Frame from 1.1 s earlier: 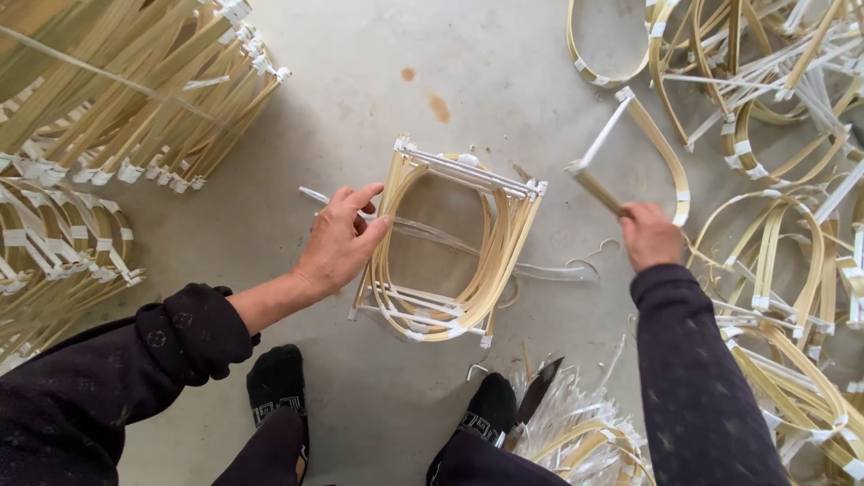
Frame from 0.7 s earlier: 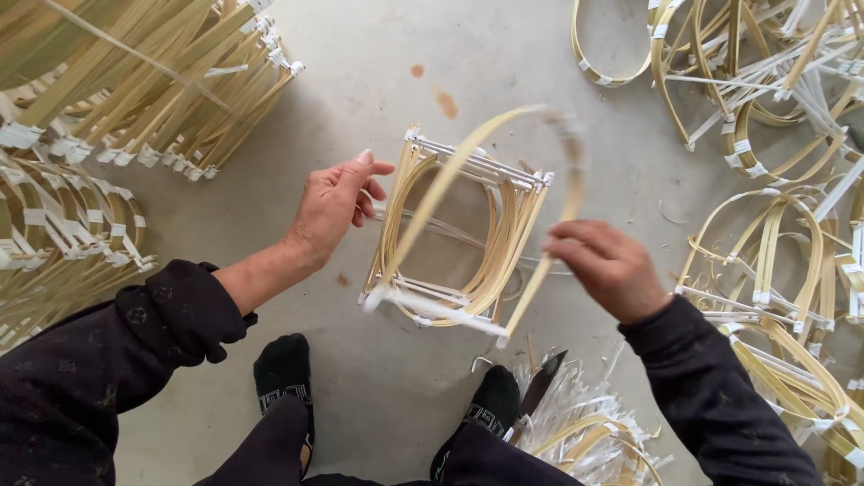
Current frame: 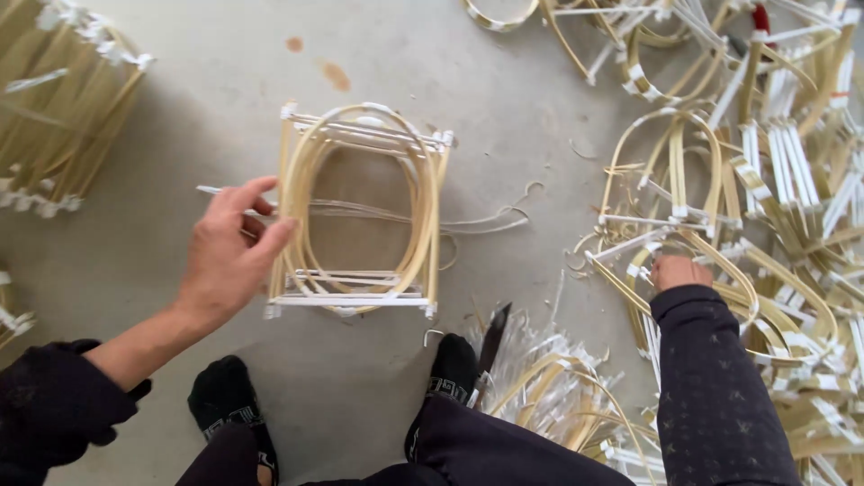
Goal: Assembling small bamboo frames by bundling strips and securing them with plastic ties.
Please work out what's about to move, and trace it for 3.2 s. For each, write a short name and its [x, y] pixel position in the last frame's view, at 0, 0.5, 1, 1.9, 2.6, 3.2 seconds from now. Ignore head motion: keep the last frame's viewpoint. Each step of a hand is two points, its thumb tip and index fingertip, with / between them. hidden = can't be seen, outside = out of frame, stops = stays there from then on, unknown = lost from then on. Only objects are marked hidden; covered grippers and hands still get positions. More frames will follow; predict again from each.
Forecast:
U-shaped bamboo frame with white crossbar: [675, 286] [654, 238] [620, 144] [398, 202] [403, 205] [411, 202]
stack of bamboo frames: [359, 216] [359, 216] [359, 216] [368, 219] [374, 222] [395, 216]
U-shaped bamboo frame with white crossbar: hidden hidden [594, 134] [568, 162] stops
left hand: [291, 224]/[281, 183] [278, 206]/[273, 174] [377, 175]/[382, 130] [312, 167]/[314, 153] [287, 168]/[326, 163] [302, 191]/[338, 190]
right hand: [651, 272]/[659, 268] [648, 242]/[657, 234] [735, 172]/[720, 172] [446, 210]/[431, 189] [479, 187]/[433, 189] [452, 208]/[438, 213]

